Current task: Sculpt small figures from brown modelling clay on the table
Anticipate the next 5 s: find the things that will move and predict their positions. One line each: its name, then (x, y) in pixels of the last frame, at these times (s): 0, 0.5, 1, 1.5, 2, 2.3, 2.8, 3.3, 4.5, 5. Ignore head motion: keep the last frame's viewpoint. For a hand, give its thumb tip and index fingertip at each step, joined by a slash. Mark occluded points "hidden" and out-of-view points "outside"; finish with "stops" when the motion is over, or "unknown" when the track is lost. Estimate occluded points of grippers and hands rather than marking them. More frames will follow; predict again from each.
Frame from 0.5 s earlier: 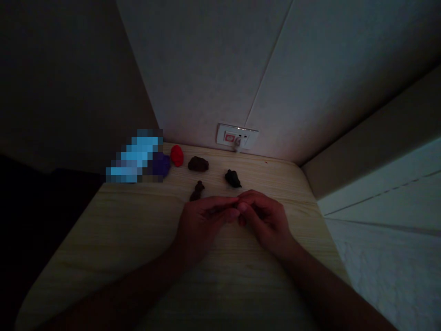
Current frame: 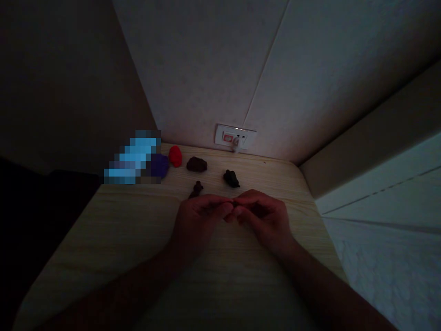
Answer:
left hand: (233, 204)/(234, 205) (235, 203)/(234, 201) (236, 207)/(230, 194) (233, 203)/(236, 206) (233, 203)/(234, 210) (237, 206)/(237, 215) (232, 204)/(240, 213) (234, 204)/(238, 204) (239, 207)/(237, 211) (237, 206)/(238, 205)

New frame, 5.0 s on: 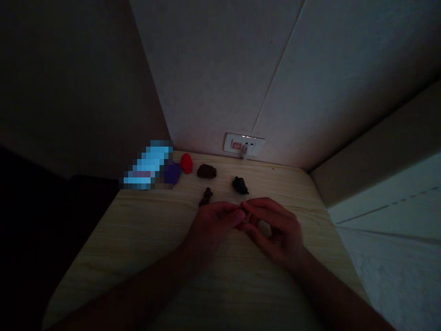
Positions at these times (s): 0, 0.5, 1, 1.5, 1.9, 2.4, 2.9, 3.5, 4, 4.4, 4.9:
left hand: (248, 213)/(248, 213) (249, 216)/(245, 214) (249, 221)/(238, 211) (246, 214)/(237, 209) (243, 212)/(239, 208) (247, 216)/(247, 214) (244, 212)/(241, 212) (249, 220)/(243, 211) (242, 211)/(246, 210) (245, 215)/(241, 210) (246, 216)/(236, 196)
right hand: (246, 224)/(242, 206) (251, 219)/(244, 207) (248, 221)/(243, 211) (246, 220)/(242, 206) (249, 214)/(247, 208) (242, 225)/(244, 215) (246, 218)/(246, 210) (249, 219)/(246, 214) (249, 220)/(244, 212) (247, 220)/(245, 214) (249, 220)/(244, 210)

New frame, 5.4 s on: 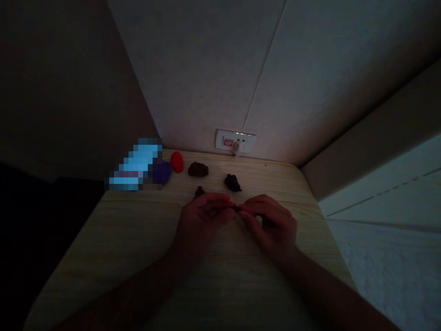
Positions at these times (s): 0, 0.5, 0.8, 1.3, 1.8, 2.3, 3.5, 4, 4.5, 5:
small brown clay piece: (236, 209) (231, 205) (228, 205) (235, 210) (237, 211) (237, 213) (235, 215) (235, 214) stops
left hand: (236, 211)/(227, 199) (235, 209)/(222, 198) (233, 207)/(220, 198) (236, 213)/(223, 201) (238, 214)/(237, 209) (242, 217)/(240, 207) (240, 215)/(242, 219) (241, 215)/(237, 209) (239, 213)/(236, 212) (240, 214)/(235, 207)
right hand: (241, 215)/(237, 210) (243, 223)/(233, 205) (239, 228)/(231, 204) (239, 218)/(233, 205) (239, 216)/(237, 207) (239, 215)/(230, 204) (235, 213)/(228, 212) (237, 214)/(227, 207) (238, 212)/(228, 210) (240, 211)/(231, 204)

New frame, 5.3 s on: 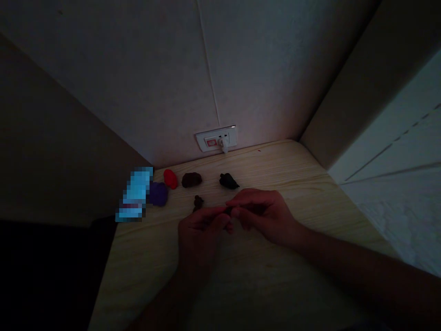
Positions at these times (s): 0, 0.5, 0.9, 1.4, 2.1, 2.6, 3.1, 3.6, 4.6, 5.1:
right hand: (233, 214)/(227, 205) (231, 217)/(227, 208) (233, 216)/(230, 209) (233, 214)/(231, 210) (233, 216)/(228, 208) (234, 215)/(230, 207) (233, 216)/(230, 206) (236, 220)/(231, 216) (236, 217)/(231, 207) (236, 215)/(230, 206)

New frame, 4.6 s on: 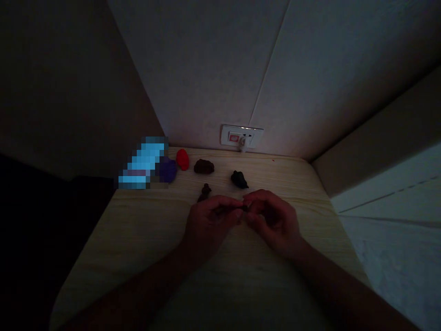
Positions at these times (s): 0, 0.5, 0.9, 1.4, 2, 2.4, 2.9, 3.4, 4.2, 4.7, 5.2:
small brown clay piece: (245, 208) (244, 205) (243, 204) (237, 202) (238, 202) (236, 204) (235, 206) (236, 209) (237, 212) stops
brown clay animal figure: (205, 192) (205, 192) (205, 192) (205, 197) (220, 183) (224, 194) (226, 196) (229, 196) (231, 198) stops
left hand: (243, 213)/(243, 206) (241, 210)/(241, 205) (210, 181)/(209, 177) (205, 200)/(197, 203) (223, 192)/(216, 182) (230, 204)/(224, 192) (233, 207)/(226, 194) (235, 204)/(229, 197) (237, 209)/(231, 199) (237, 210)/(231, 202) (234, 204)/(235, 195)
right hand: (245, 215)/(244, 204) (247, 213)/(245, 203) (245, 210)/(245, 204) (240, 203)/(237, 199) (242, 206)/(240, 201) (241, 211)/(238, 208) (240, 211)/(240, 208) (239, 215)/(239, 213) (238, 217)/(240, 215) (239, 217)/(242, 214) (239, 219)/(242, 207)

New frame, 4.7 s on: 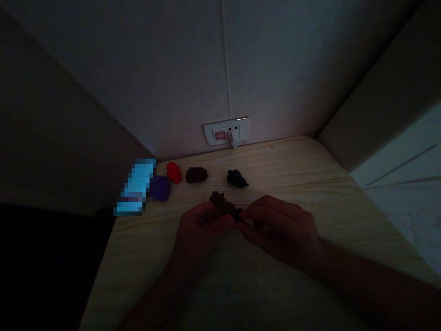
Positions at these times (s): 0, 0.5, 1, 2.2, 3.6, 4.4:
left hand: (237, 217)/(230, 208) (229, 211)/(232, 199) (231, 213)/(234, 200) (242, 231)/(227, 201) (241, 227)/(230, 201) (234, 226)/(228, 209)
right hand: (240, 225)/(242, 221) (240, 227)/(238, 214) (240, 232)/(236, 216) (242, 235)/(240, 226) (244, 232)/(243, 226) (243, 230)/(240, 223)

